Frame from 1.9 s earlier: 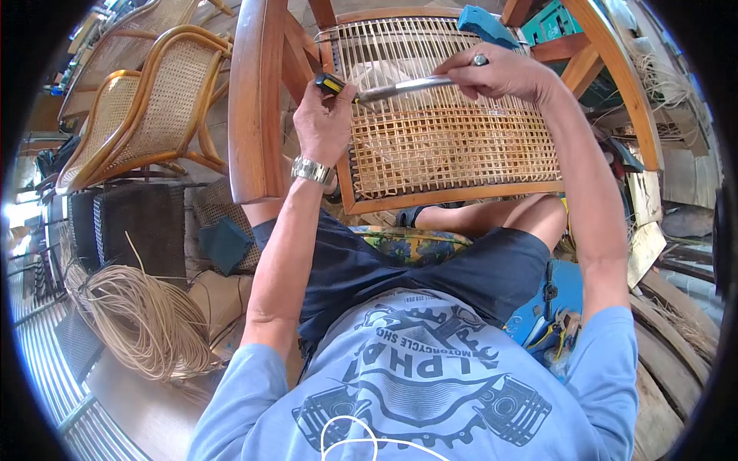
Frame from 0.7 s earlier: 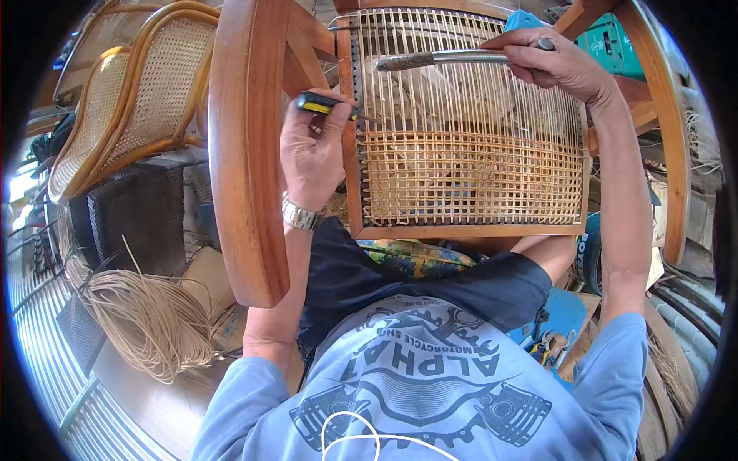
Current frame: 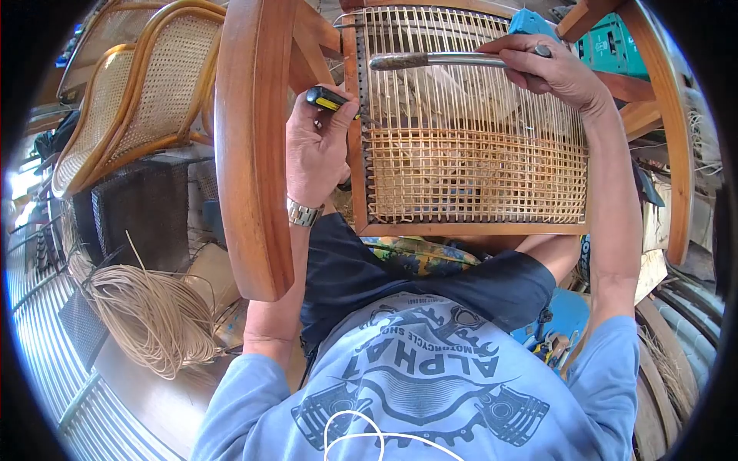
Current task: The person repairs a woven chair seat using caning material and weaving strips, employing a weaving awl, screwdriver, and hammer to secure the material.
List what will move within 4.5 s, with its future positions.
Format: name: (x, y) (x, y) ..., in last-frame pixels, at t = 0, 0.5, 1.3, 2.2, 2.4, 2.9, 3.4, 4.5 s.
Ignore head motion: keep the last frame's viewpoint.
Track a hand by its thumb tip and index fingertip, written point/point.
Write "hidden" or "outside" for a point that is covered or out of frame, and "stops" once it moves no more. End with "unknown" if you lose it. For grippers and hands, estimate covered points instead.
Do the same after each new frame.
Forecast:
black and yellow handled screwdriver: (337, 105) (335, 110) (415, 104) (418, 154) (435, 155) (442, 171) (436, 177) (343, 148)
small hammer with metal handle: (444, 59) (448, 98) (528, 199) (513, 241) (513, 237) (492, 237) (472, 257) (524, 259)
left hand: (352, 108)/(343, 94) (350, 113)/(344, 101) (431, 112)/(414, 96) (429, 160)/(424, 146) (445, 168)/(439, 149) (449, 188)/(443, 166) (439, 190)/(436, 173) (354, 149)/(351, 131)
right hand: (504, 52)/(482, 50) (496, 103)/(478, 100) (532, 246)/(531, 217) (516, 281)/(513, 255) (517, 276)/(515, 250) (492, 275)/(489, 250) (485, 290)/(478, 266) (526, 301)/(528, 275)

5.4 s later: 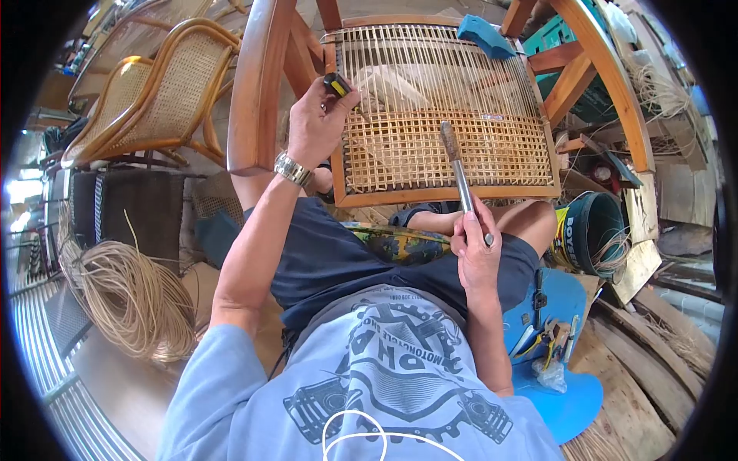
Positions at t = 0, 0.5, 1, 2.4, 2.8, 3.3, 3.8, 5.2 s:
black and yellow handled screwdriver: (345, 93) (369, 82) (383, 77) (404, 92) (405, 98) (409, 108) (406, 119) (403, 147)
small hammer with metal handle: (461, 180) (451, 161) (457, 147) (468, 161) (468, 163) (474, 170) (476, 173) (446, 222)
left hand: (357, 95)/(348, 88) (382, 89)/(373, 79) (397, 83)/(386, 75) (415, 104)/(406, 91) (414, 110)/(410, 98) (419, 119)/(415, 109) (414, 131)/(410, 118) (410, 161)/(410, 149)
right hand: (470, 212)/(467, 192) (463, 195)/(459, 177) (466, 181)/(462, 163) (483, 191)/(475, 173) (477, 199)/(468, 181) (484, 205)/(477, 187) (486, 209)/(481, 191) (464, 258)/(455, 236)

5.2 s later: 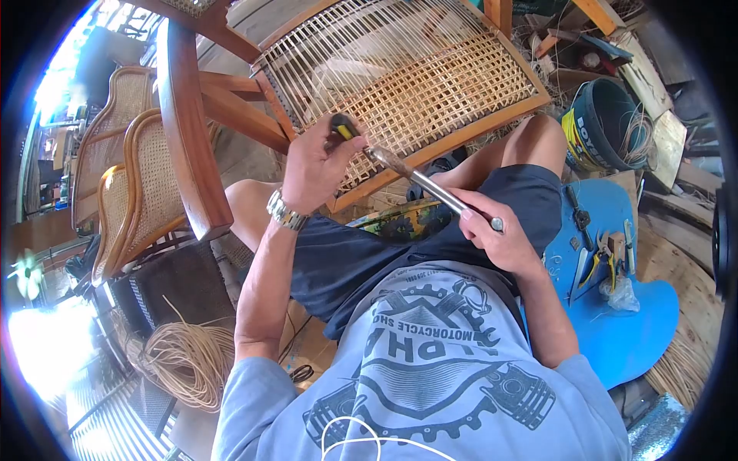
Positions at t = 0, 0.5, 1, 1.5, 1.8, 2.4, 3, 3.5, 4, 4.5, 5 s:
black and yellow handled screwdriver: (349, 134) (326, 140) (336, 150) (343, 146) (273, 142) (333, 100) (305, 92) (290, 103) (291, 97) (302, 82) (308, 73)
small hammer with metal handle: (429, 184) (401, 219) (400, 230) (422, 190) (471, 150) (404, 145) (408, 116) (391, 165) (386, 164) (401, 111) (411, 96)
left hand: (362, 143)/(358, 131) (337, 143)/(331, 135) (348, 158)/(342, 147) (352, 154)/(346, 144) (278, 136)/(269, 130) (345, 107)/(334, 98) (317, 92)/(308, 87) (303, 102)/(296, 98) (305, 93)/(295, 90) (316, 82)/(304, 77) (324, 69)/(309, 64)
right hand: (463, 213)/(447, 193) (437, 243)/(421, 222) (433, 249)/(418, 229) (461, 220)/(447, 197) (500, 186)/(490, 163) (445, 166)/(435, 144) (442, 149)/(430, 129) (424, 189)/(409, 169) (416, 188)/(403, 169) (421, 140)/(409, 125) (434, 117)/(419, 110)

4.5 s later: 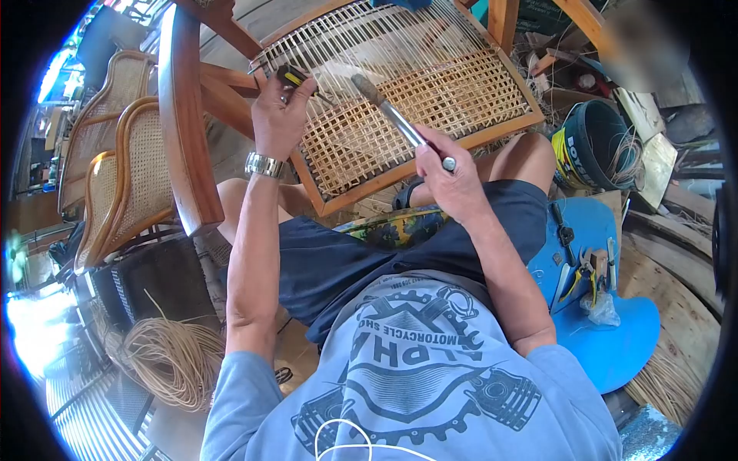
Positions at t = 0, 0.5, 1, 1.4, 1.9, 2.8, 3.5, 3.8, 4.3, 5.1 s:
black and yellow handled screwdriver: (302, 83) (310, 74) (328, 65) (320, 65) (323, 68) (328, 66) (322, 73) (325, 74) (325, 79) (341, 95)
small hammer with metal handle: (398, 120) (409, 105) (401, 107) (398, 102) (414, 102) (412, 101) (411, 103) (400, 121) (420, 123) (411, 157)
left hand: (316, 83)/(305, 78) (326, 71)/(311, 65) (341, 65)/(326, 61) (337, 67)/(322, 62) (339, 68)/(327, 63) (344, 69)/(325, 67) (336, 74)/(320, 76) (342, 75)/(325, 77) (342, 86)/(326, 81) (354, 100)/(341, 90)
right hand: (416, 150)/(405, 134) (430, 128)/(416, 120) (432, 118)/(419, 110) (427, 115)/(413, 109) (438, 127)/(424, 117) (441, 121)/(429, 109) (446, 128)/(433, 110) (438, 141)/(424, 126) (455, 151)/(442, 134) (448, 179)/(435, 162)

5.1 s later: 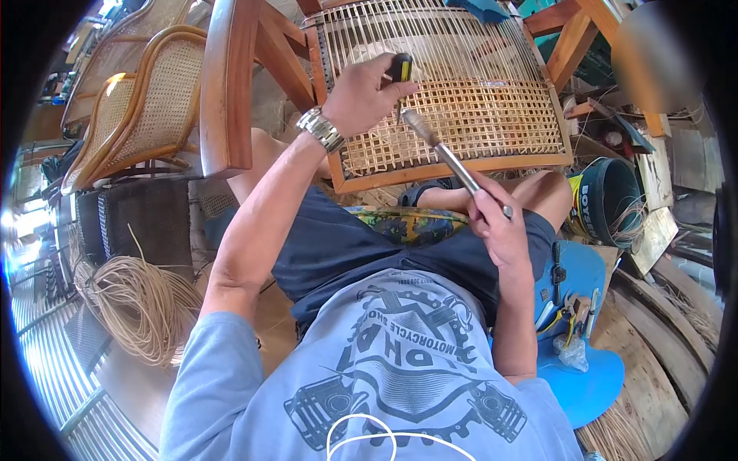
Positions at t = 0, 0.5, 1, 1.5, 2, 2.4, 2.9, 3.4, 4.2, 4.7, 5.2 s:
black and yellow handled screwdriver: (401, 78) (387, 72) (397, 86) (376, 98) (390, 123) (401, 114) (380, 118) (381, 115) (391, 84) (383, 88) (338, 78)
small hammer with metal handle: (450, 160) (472, 151) (476, 165) (471, 188) (439, 212) (464, 186) (444, 220) (417, 203) (462, 141) (447, 156) (469, 161)
left hand: (414, 87)/(402, 73) (406, 88)/(396, 76) (412, 98)/(404, 84) (387, 104)/(383, 92) (405, 132)/(395, 116) (413, 125)/(409, 113) (390, 125)/(385, 113) (393, 122)/(387, 113) (405, 91)/(394, 80) (396, 100)/(387, 89) (351, 80)/(344, 74)
right hand: (480, 192)/(470, 173) (496, 189)/(486, 168) (493, 204)/(483, 184) (494, 225)/(483, 203) (465, 251)/(456, 225) (486, 231)/(477, 206) (468, 255)/(460, 233) (436, 244)/(428, 219) (481, 184)/(477, 163) (473, 197)/(466, 173) (486, 201)/(481, 180)

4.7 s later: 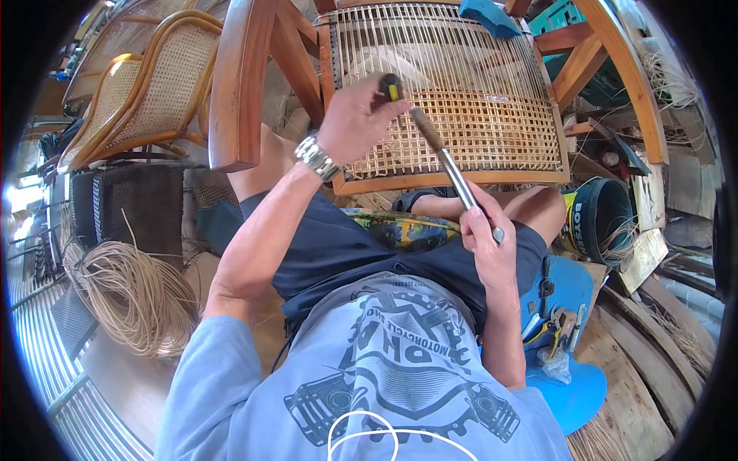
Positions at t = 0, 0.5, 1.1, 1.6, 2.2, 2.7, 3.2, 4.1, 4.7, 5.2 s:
black and yellow handled screwdriver: (393, 95) (349, 80) (397, 79) (377, 65) (374, 61) (394, 52) (415, 55) (408, 51) (410, 64) (414, 68)
small hammer with metal handle: (450, 167) (470, 173) (440, 149) (402, 167) (418, 161) (471, 123) (461, 122) (474, 152) (461, 164) (487, 148)
left hand: (404, 108)/(397, 95) (363, 83)/(355, 76) (407, 90)/(399, 81) (392, 71)/(379, 64) (389, 66)/(379, 59) (406, 58)/(401, 48) (427, 62)/(416, 51) (424, 63)/(414, 49) (420, 71)/(415, 64) (429, 76)/(420, 66)
right hand: (471, 209)/(466, 185) (483, 214)/(479, 193) (458, 190)/(453, 166) (426, 196)/(421, 174) (435, 194)/(432, 172) (481, 155)/(475, 140) (491, 140)/(482, 126) (492, 187)/(480, 170) (478, 200)/(470, 180) (502, 184)/(491, 167)

